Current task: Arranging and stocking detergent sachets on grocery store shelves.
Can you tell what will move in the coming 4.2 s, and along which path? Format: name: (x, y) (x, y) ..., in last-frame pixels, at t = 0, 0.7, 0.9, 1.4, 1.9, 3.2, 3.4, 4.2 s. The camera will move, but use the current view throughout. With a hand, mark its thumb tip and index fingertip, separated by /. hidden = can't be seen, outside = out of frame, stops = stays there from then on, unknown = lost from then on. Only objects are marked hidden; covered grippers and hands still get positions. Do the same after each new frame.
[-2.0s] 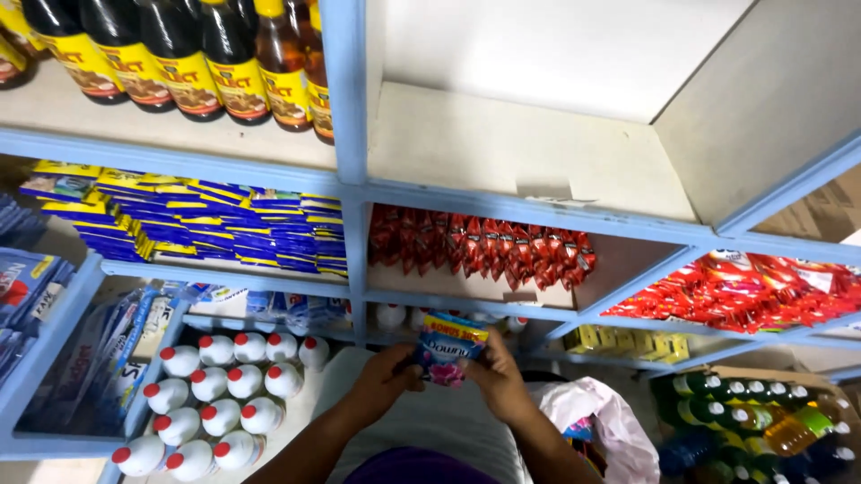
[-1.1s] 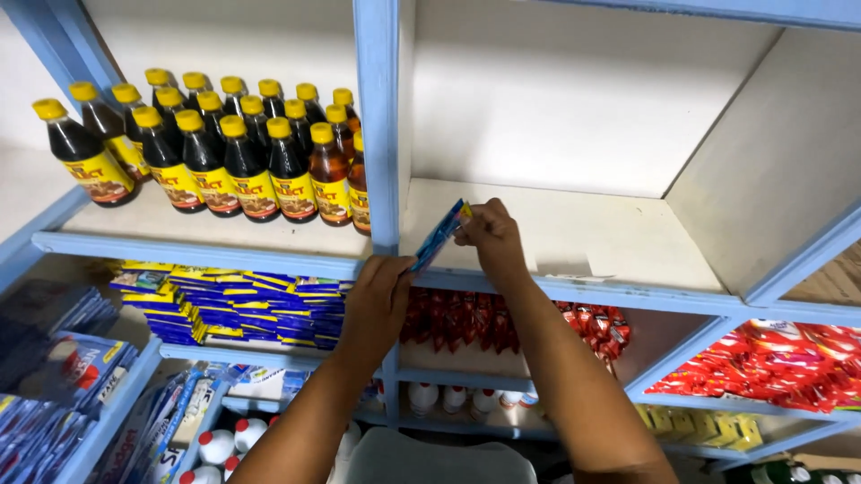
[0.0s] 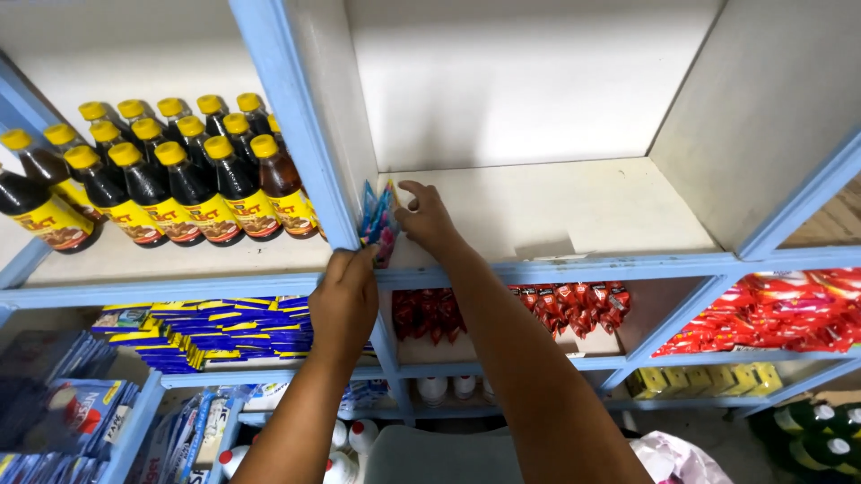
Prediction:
blue Downy sachet: (378, 223) (377, 222) (380, 215) (414, 213) stops
blue Downy sachet: hidden hidden hidden hidden hidden outside outside (463, 279)
left hand: (367, 268)/(375, 248) (396, 425)/(405, 414) (404, 439)/(413, 426) (409, 479)/(419, 465) outside outside/(599, 480) (567, 475)/(582, 459) (446, 315)/(441, 297)
right hand: (395, 210)/(401, 185) (389, 205)/(388, 200) (391, 193)/(394, 176) (433, 300)/(435, 276) outside outside outside/(674, 480) (496, 256)/(488, 249)

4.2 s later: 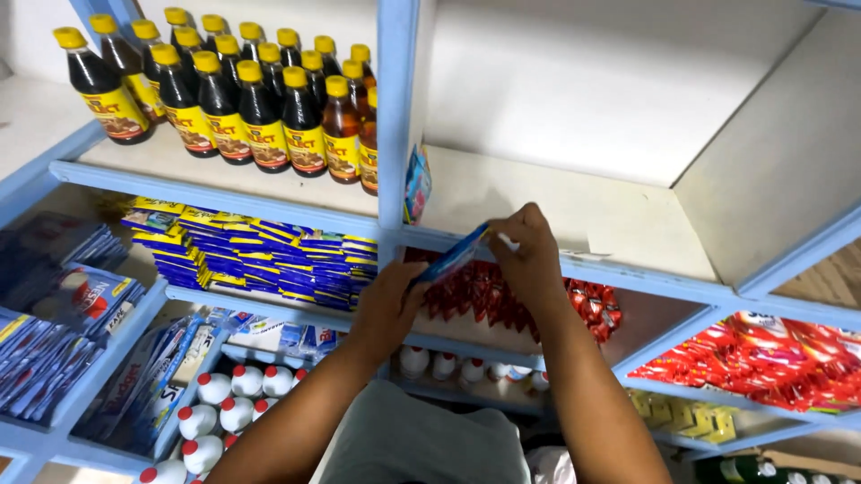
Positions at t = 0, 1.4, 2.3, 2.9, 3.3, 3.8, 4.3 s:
blue Downy sachet: (451, 255) (442, 186) stops
blue Downy sachet: hidden hidden hidden hidden hidden outside (588, 479)
left hand: (424, 286)/(423, 267) (433, 259)/(440, 245) (403, 411)/(415, 403) (475, 468)/(481, 463) (474, 467)/(479, 466) (480, 472)/(484, 470) (473, 467)/(479, 463)
right hand: (489, 241)/(483, 231) (444, 192)/(449, 157) (456, 356)/(461, 343) outside outside outside (622, 483)/(623, 473)

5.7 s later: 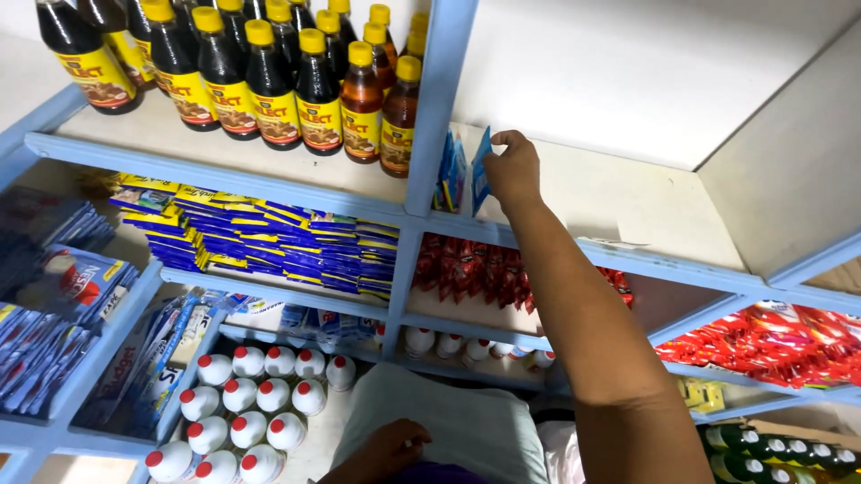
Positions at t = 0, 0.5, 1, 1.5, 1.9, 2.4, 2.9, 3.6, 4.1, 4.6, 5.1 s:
blue Downy sachet: (480, 171) (467, 177) (463, 174) (485, 187) stops
blue Downy sachet: hidden hidden hidden hidden hidden hidden outside (621, 472) (503, 448) (493, 416) (501, 423)
left hand: (420, 448)/(427, 438) (412, 458)/(418, 446) (404, 458)/(413, 447) (403, 476)/(413, 465) (447, 461)/(455, 455) (505, 463)/(508, 460) (513, 469)/(522, 462) (542, 463)/(555, 442) (484, 434)/(489, 426) (497, 420)/(502, 407) (479, 421)/(485, 399)
right hand: (487, 160)/(493, 142) (484, 131)/(473, 127) (478, 149)/(471, 140) (497, 182)/(501, 162) (576, 450)/(576, 442) outside outside (640, 475)/(642, 472) (541, 448)/(544, 439) (532, 390)/(490, 394) (520, 415)/(511, 417)

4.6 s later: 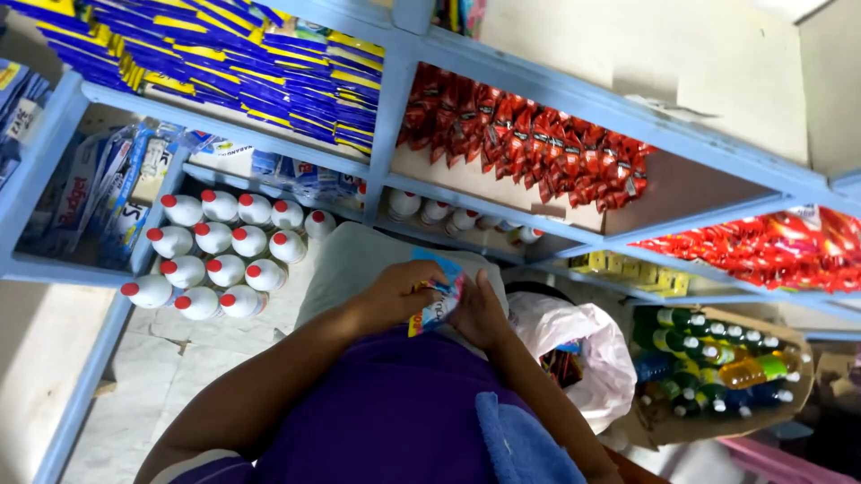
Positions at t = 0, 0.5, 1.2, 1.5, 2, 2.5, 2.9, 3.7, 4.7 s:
blue Downy sachet: (436, 290) (442, 299) (465, 222) (516, 68) outside outside outside outside outside
left hand: (437, 296)/(445, 284) (417, 295)/(428, 274) (414, 224)/(420, 214) (454, 110)/(458, 85) (472, 21)/outside (397, 165)/(409, 143) (346, 255)/(356, 241) (350, 288)/(355, 286) (348, 289)/(352, 284)
right hand: (483, 268)/(439, 267) (463, 293)/(453, 294) (493, 232)/(490, 192) (538, 93)/(571, 8) (478, 37)/outside (424, 43)/outside (412, 25)/outside outside outside

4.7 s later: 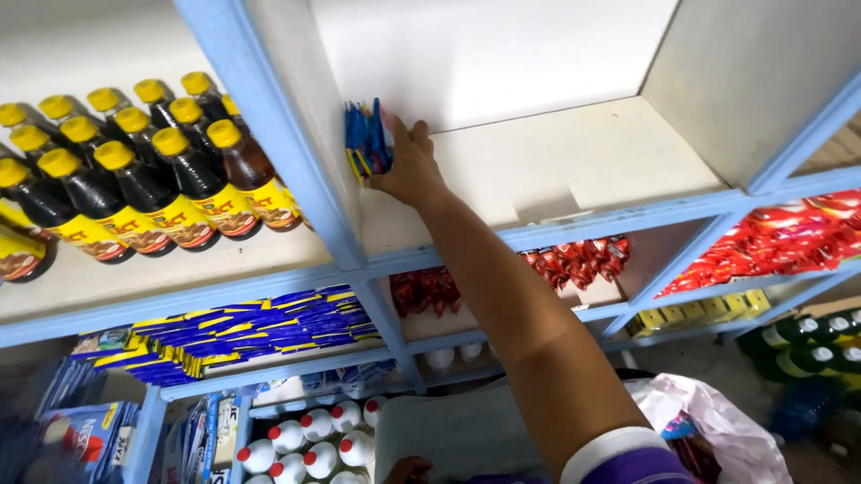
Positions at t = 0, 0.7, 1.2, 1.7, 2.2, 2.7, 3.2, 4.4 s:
blue Downy sachet: (381, 136) hidden hidden hidden hidden (366, 117) stops
blue Downy sachet: hidden hidden hidden (678, 429) (664, 396) (502, 348) (462, 283) (386, 110)
left hand: (425, 457)/(426, 450) (480, 460)/(484, 450) (508, 449)/(512, 442) (516, 445)/(520, 438) (544, 450)/(553, 434) (462, 399)/(460, 375) (434, 347)/(427, 316) (381, 149)/(376, 135)
right hand: (369, 191)/(396, 119) (718, 450)/(720, 454) (673, 453)/(673, 452) (681, 439)/(684, 437) (712, 385)/(704, 372) (545, 324)/(539, 325) (500, 248)/(497, 245) (408, 152)/(399, 123)

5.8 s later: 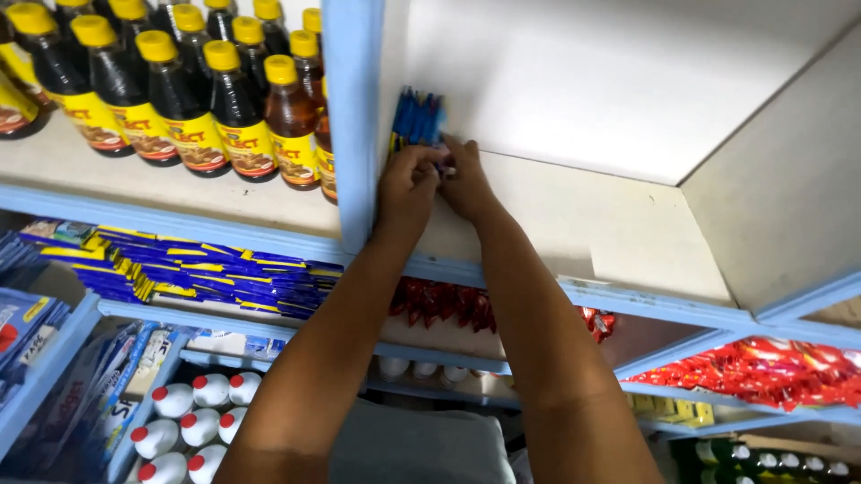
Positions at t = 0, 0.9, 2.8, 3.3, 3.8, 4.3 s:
left hand: (434, 171)/(439, 154) (436, 181)/(443, 166) (488, 193)/(484, 191) (501, 190)/(499, 185) (485, 182)/(490, 174) (466, 188)/(467, 168)
right hand: (434, 178)/(447, 132) (447, 179)/(472, 128) unknown

